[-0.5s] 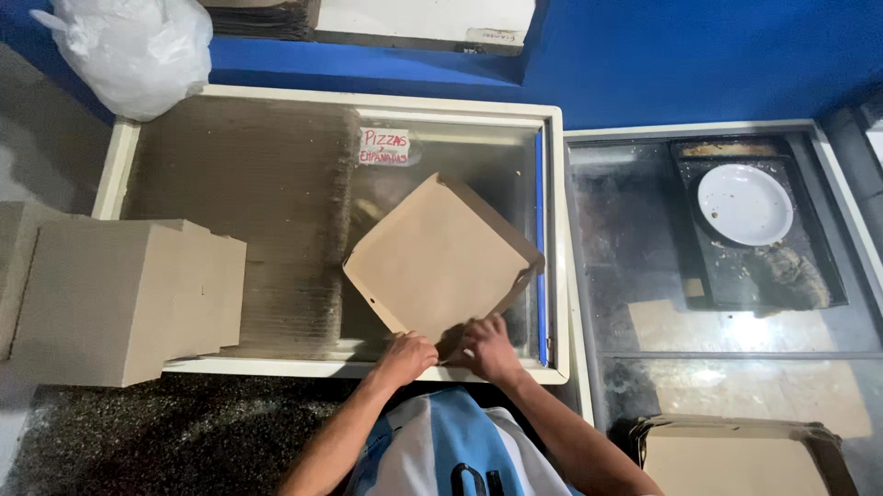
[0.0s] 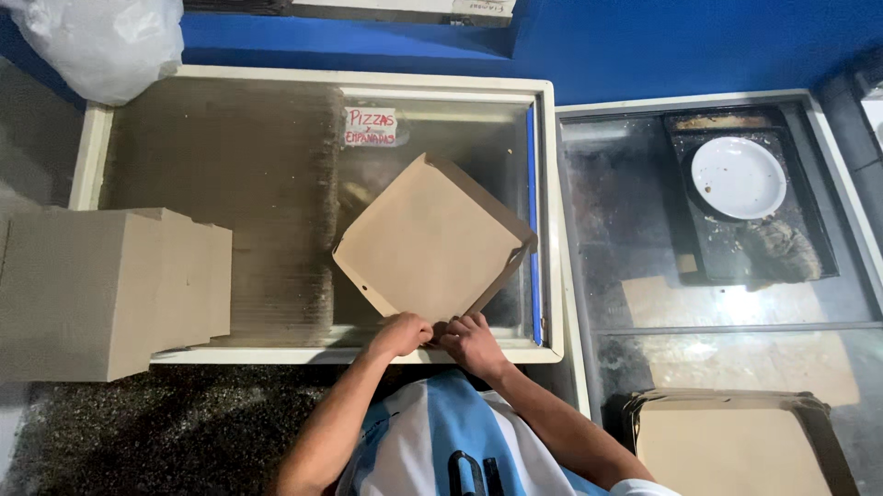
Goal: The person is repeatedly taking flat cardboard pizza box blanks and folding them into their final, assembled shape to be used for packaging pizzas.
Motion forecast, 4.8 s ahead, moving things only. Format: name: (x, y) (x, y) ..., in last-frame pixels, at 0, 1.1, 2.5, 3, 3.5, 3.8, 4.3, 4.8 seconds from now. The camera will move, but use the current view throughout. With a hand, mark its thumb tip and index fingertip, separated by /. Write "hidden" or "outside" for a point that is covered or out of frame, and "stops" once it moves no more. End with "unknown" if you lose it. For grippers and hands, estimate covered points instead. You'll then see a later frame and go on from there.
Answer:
brown cardboard pizza box tray: (432, 242) (424, 239) (429, 239) (429, 239) (420, 225) (413, 226) (417, 246) (496, 318)
left hand: (432, 333)/(427, 341) (402, 318)/(399, 308) (429, 334)/(419, 343) (435, 329)/(429, 332) (398, 310)/(395, 305) (405, 303)/(393, 291) (346, 296)/(339, 294) (385, 309)/(385, 308)
right hand: (441, 345)/(446, 343) (484, 334)/(482, 326) (431, 350)/(440, 347) (445, 356)/(449, 351) (482, 320)/(478, 309) (475, 308)/(491, 279) (506, 304)/(503, 305) (542, 404)/(539, 412)

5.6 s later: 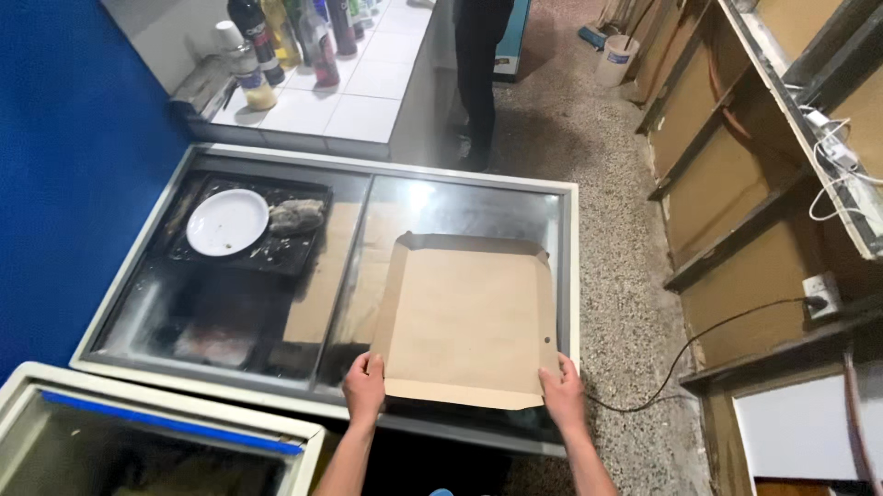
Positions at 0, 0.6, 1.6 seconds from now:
brown cardboard pizza box tray: (466, 320) (466, 311) (431, 354)
left hand: (376, 359)/(376, 356) (375, 366)/(367, 352) outside
right hand: (541, 370)/(551, 353) (522, 371)/(533, 340) outside

